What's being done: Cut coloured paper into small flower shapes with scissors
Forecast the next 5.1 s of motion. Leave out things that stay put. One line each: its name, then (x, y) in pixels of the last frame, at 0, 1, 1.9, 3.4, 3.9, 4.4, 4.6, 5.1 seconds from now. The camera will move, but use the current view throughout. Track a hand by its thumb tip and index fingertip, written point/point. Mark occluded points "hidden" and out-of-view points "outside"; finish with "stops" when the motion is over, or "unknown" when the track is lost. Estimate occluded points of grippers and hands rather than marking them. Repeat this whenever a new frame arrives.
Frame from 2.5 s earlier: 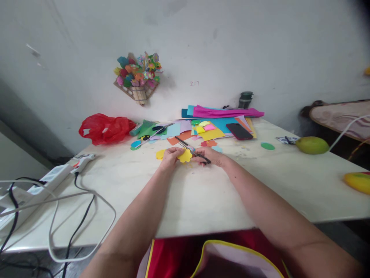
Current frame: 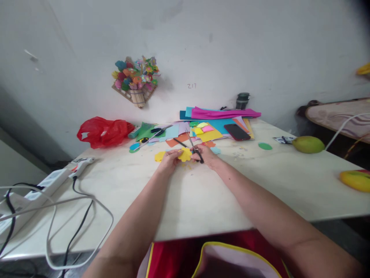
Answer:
right hand: (189, 158)/(191, 151) (189, 159)/(192, 159) (189, 162)/(192, 161) (187, 163)/(190, 160) (188, 159)/(192, 155) (188, 157)/(192, 150) stops

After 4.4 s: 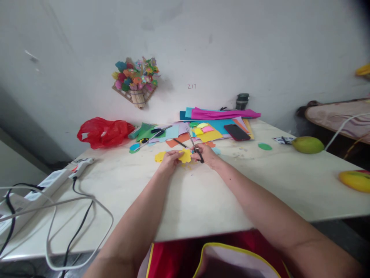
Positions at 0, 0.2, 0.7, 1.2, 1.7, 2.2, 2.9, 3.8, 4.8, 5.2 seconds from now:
black-handled scissors: (195, 148) (196, 148) (196, 147) (195, 147) (195, 146) (195, 146) (201, 141) (195, 147) (192, 153) (191, 153)
yellow paper flower: (185, 156) (185, 157) (183, 152) (183, 152) (184, 152) (183, 152) (185, 151) (185, 154) (178, 150) (178, 150)
right hand: (188, 157)/(192, 151) (189, 157)/(192, 150) (190, 155)/(193, 149) (190, 155)/(192, 149) (189, 154)/(192, 149) (189, 154)/(191, 150) (194, 146)/(196, 142) (190, 156)/(191, 149) (189, 161)/(191, 157) (189, 156)/(192, 160)

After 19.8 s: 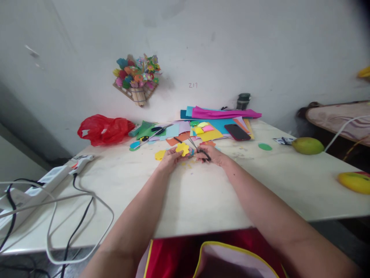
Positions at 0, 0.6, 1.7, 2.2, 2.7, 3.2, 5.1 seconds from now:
black-handled scissors: (198, 150) (198, 145) (201, 144) (202, 143) (201, 145) (200, 146) (204, 142)
yellow paper flower: (182, 149) (188, 154) (181, 145) (159, 142) (162, 154) (166, 153) (158, 156)
left hand: (184, 152)/(185, 149) (190, 158)/(188, 151) (179, 146)/(176, 148) (158, 142)/(155, 146) (165, 152)/(155, 145) (173, 155)/(169, 147) (177, 146)/(175, 149)
right hand: (195, 157)/(195, 153) (194, 154)/(195, 147) (196, 149)/(198, 144) (197, 150)/(199, 146) (196, 152)/(198, 147) (195, 152)/(197, 148) (200, 146)/(204, 144)

